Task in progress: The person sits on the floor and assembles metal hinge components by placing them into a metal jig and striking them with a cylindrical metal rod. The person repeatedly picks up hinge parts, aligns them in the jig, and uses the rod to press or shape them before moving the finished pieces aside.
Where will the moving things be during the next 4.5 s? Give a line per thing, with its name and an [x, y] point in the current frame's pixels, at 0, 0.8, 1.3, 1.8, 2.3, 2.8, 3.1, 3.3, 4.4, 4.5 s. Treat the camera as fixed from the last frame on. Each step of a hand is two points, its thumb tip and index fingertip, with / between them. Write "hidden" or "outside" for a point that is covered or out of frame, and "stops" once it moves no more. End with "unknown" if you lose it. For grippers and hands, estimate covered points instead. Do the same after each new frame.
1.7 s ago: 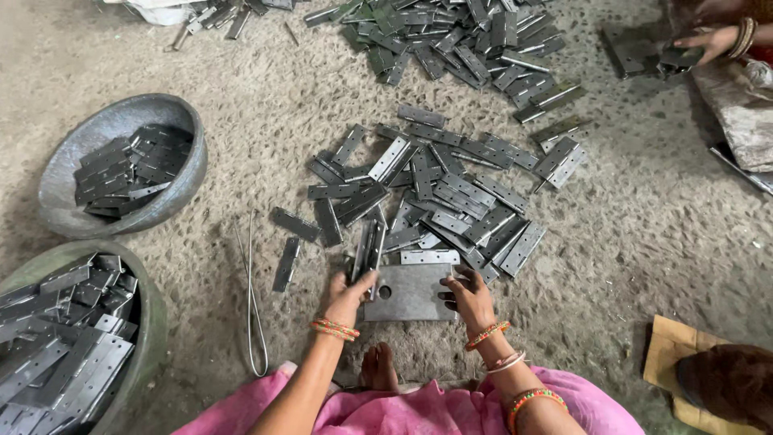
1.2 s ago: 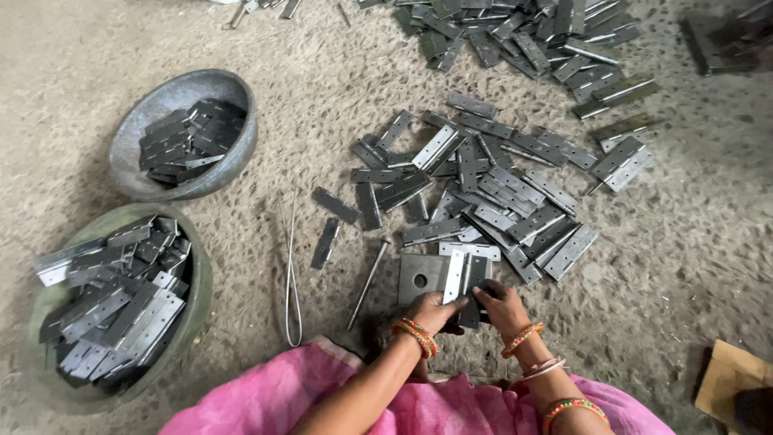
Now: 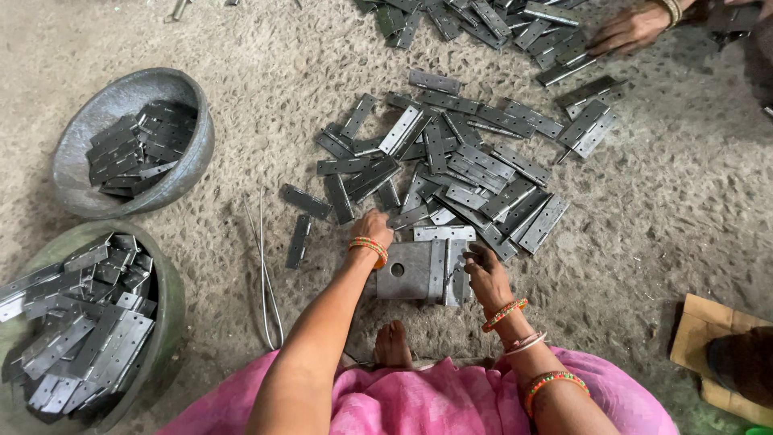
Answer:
grey metal hinge: [339, 198] [339, 198] [339, 198] [339, 198] [339, 198] [336, 189] [338, 214] [343, 204] [444, 267] hidden
left hand: [393, 228]/[389, 217] [419, 289]/[411, 276] [428, 273]/[423, 272] [432, 269]/[423, 264] [404, 241]/[391, 232] [351, 208]/[333, 198] [353, 223]/[348, 225] [357, 220]/[355, 219] [438, 282]/[426, 263] [427, 272]/[417, 252]
right hand: [468, 259]/[469, 246] [445, 265]/[445, 265] [443, 263]/[443, 268] [467, 257]/[475, 247] [468, 264]/[475, 254] stops

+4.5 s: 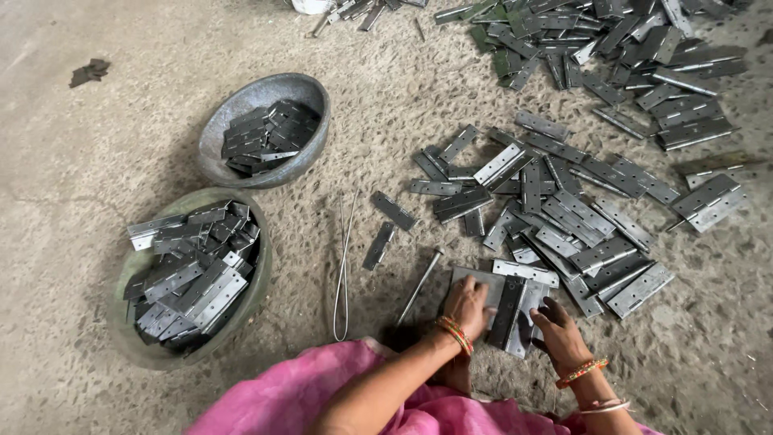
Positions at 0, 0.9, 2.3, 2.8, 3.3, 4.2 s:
stack of metal hinges: [517, 315] [515, 324] [511, 302] [515, 318] [526, 310] [545, 335]
grey metal hinge: [394, 210] hidden [496, 300] hidden hidden hidden
left hand: [491, 309]/[485, 286] [413, 220]/[413, 217] [491, 316]/[486, 306] [505, 317]/[510, 317] [516, 329]/[504, 314] [538, 343]/[530, 318]
right hand: [534, 311]/[541, 298] [531, 321]/[534, 309] [504, 287]/[502, 280] [530, 299]/[522, 301] [562, 293]/[558, 299] [533, 321]/[551, 334]

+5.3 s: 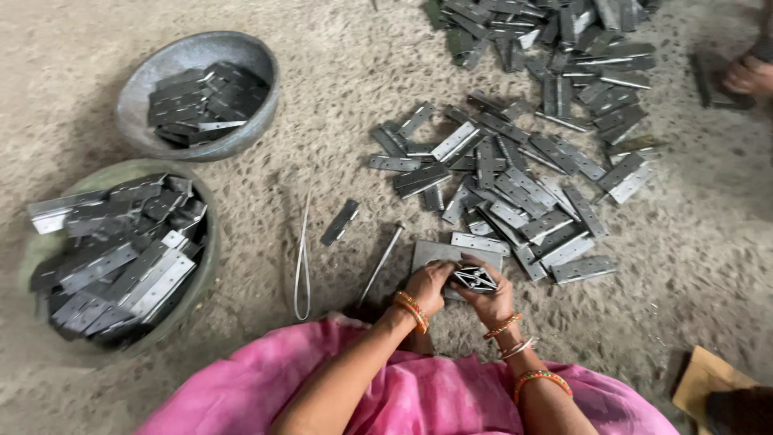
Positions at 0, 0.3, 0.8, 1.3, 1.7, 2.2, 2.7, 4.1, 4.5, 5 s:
cylindrical metal rod: [382, 265] [382, 265] [380, 255] [415, 210] [465, 287] [459, 284] [455, 272] [380, 272] stops
stack of metal hinges: [472, 278] [477, 276] [469, 275] [468, 276] [469, 276] [469, 276] [473, 278] [359, 204] [292, 157] [206, 96]
left hand: [441, 283]/[456, 263] [364, 264]/[362, 258] [369, 279]/[360, 271] [404, 253]/[405, 250] [445, 308]/[436, 303] [441, 303]/[432, 298] [436, 293]/[431, 295] [378, 234]/[375, 231] [317, 132]/[310, 131] [484, 247]/[480, 237]
right hand: [453, 287]/[461, 265] [459, 279]/[465, 267] [450, 281]/[456, 270] [447, 283]/[454, 270] [446, 278]/[454, 264] [449, 280]/[456, 264] [450, 281]/[458, 266] [513, 276]/[517, 260] [551, 274]/[553, 265] [534, 268]/[537, 259]

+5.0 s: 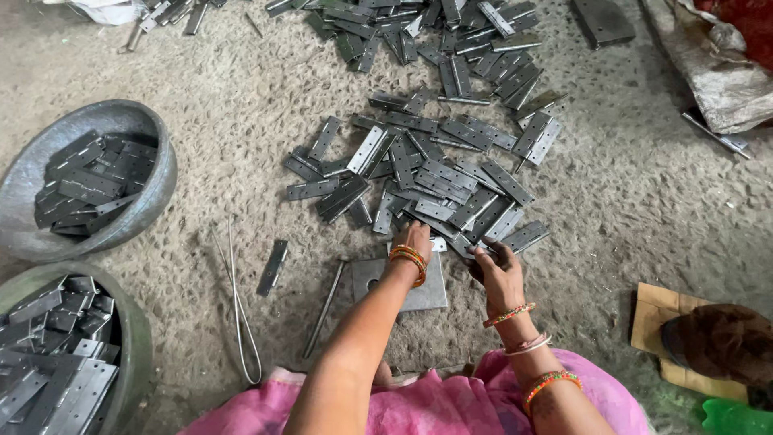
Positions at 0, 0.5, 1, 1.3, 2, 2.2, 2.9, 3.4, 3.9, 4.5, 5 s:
stack of metal hinges: hidden hidden [421, 245] [408, 184] [430, 280] [426, 282] [449, 278] [447, 277] [442, 274] [453, 268] [452, 266]
dark metal hinge: [343, 198] [343, 198] [343, 198] [343, 198] [343, 198] [343, 198] [343, 198] [343, 213] [332, 227] [337, 211] [338, 215]
left hand: [433, 242]/[426, 232] [434, 249]/[424, 233] [437, 246]/[423, 237] [396, 197]/[387, 191] [427, 304]/[412, 297] [416, 286]/[409, 279] [351, 216]/[334, 185] [349, 240]/[329, 225] [323, 237]/[317, 230] [360, 229]/[350, 226] [343, 236]/[333, 230]
right hand: [481, 250]/[483, 239] [474, 247]/[475, 236] [480, 242]/[482, 231] [488, 239]/[490, 228] [431, 270]/[431, 278] [432, 273]/[430, 276] [441, 268]/[445, 262] [443, 265]/[441, 269] [443, 264]/[440, 263] [447, 254]/[448, 253] [445, 258]/[450, 253]

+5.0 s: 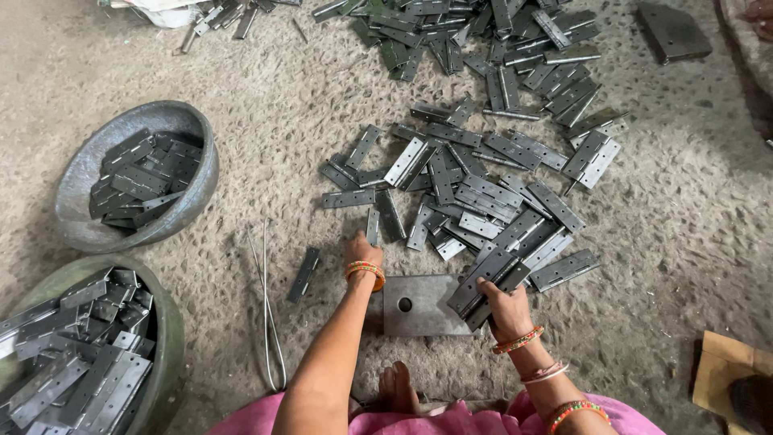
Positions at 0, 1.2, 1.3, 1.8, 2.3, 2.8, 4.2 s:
dark metal hinge: [372, 227] [473, 274] [470, 285] hidden hidden hidden hidden
shiny silver hinge: [406, 162] [406, 162] [406, 162] [408, 158] [413, 183] [483, 270] hidden
left hand: [374, 245]/[364, 238] [485, 305]/[457, 282] [470, 288]/[452, 272] [411, 172]/[408, 166] [401, 200]/[402, 195] [457, 215]/[454, 207] [447, 245]/[435, 231]
right hand: [480, 279]/[485, 274] [481, 270]/[477, 275] [482, 272]/[478, 277] [492, 279]/[495, 277] [498, 271]/[501, 270] [511, 266]/[497, 268] [528, 263]/[490, 250]

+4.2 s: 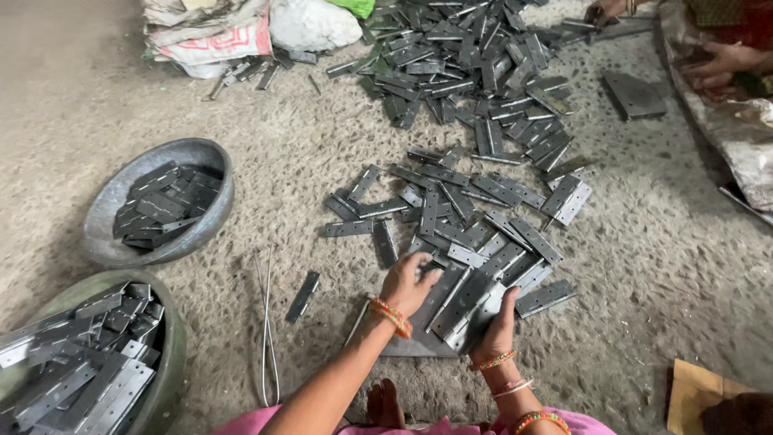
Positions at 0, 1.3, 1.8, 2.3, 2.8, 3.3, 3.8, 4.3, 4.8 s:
stack of metal hinges: [473, 308] [447, 315] [474, 330] [348, 267] [133, 220] stops
grey metal hinge: hidden hidden hidden hidden hidden hidden [387, 250] [385, 322] [428, 329]
left hand: [438, 274]/[428, 261] [441, 328]/[431, 300] [479, 340]/[466, 346] [357, 284]/[356, 276] [260, 186]/[260, 189] [441, 223]/[425, 211] [406, 253]/[406, 259] [393, 327]/[395, 330] [427, 345]/[428, 334]
right hand: [512, 292]/[478, 280] [438, 332]/[444, 309] [460, 306]/[492, 321] [471, 286]/[456, 295] [490, 285]/[472, 289] [493, 286]/[474, 287] [483, 283]/[465, 286] [454, 291]/[447, 294] [431, 311]/[434, 312]

